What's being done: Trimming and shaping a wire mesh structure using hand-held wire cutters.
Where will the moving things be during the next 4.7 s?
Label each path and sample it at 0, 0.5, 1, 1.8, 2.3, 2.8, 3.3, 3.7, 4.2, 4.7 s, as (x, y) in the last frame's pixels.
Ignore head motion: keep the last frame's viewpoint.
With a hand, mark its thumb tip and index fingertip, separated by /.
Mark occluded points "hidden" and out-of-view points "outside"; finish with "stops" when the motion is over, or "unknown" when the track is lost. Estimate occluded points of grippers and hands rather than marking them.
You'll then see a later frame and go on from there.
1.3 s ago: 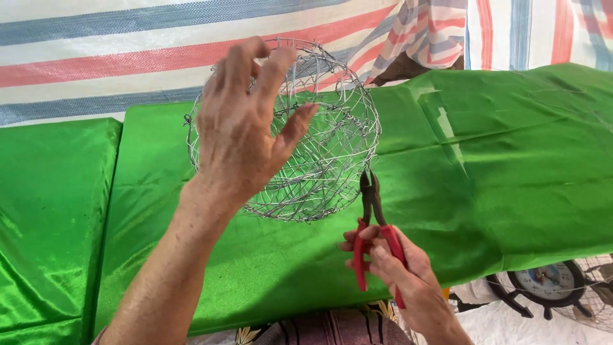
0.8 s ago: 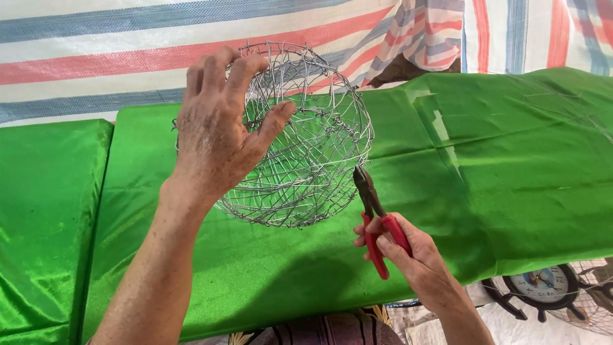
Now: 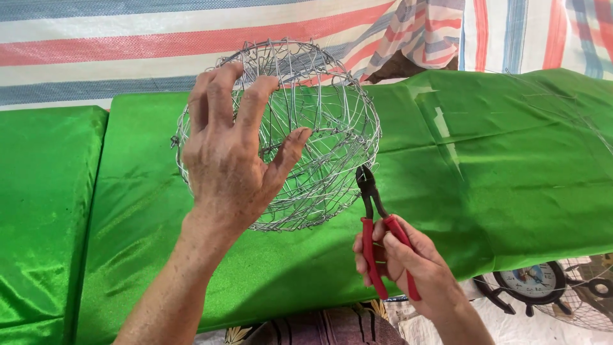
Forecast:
round silver wire mesh basket: (278, 135) (279, 137) (277, 132) (296, 127) (303, 131) (305, 132) (298, 130) (299, 128) (298, 130) (302, 132)
red-handled wire cutters: (378, 223) (357, 224) (374, 249) (372, 238) (385, 228) (383, 228) (377, 221) (378, 219) (387, 227) (391, 223)
left hand: (305, 123)/(272, 83) (310, 128)/(275, 90) (273, 102)/(269, 72) (281, 101)/(274, 60) (277, 116)/(274, 74) (273, 122)/(273, 80) (268, 118)/(267, 79) (276, 113)/(273, 76) (275, 115)/(273, 79) (274, 121)/(274, 85)
right hand: (385, 242)/(374, 242) (359, 236)/(347, 231) (379, 264)/(365, 266) (382, 253)/(362, 252) (392, 242)/(376, 240) (386, 243)/(372, 240) (380, 238)/(368, 237) (381, 234)/(370, 236) (393, 243)/(377, 242) (400, 241)/(385, 238)

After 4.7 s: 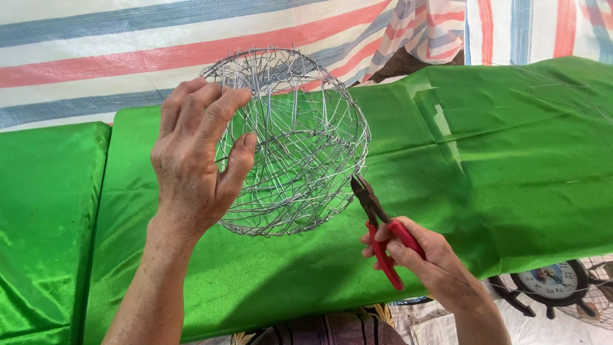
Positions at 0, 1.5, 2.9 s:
round silver wire mesh basket: (277, 142) (265, 149) (255, 151)
red-handled wire cutters: (381, 228) (387, 242) (391, 234)
left hand: (248, 132)/(246, 97) (240, 156)/(237, 120) (239, 169)/(233, 134)
right hand: (390, 246)/(375, 243) (396, 265)/(382, 263) (405, 247)/(392, 253)

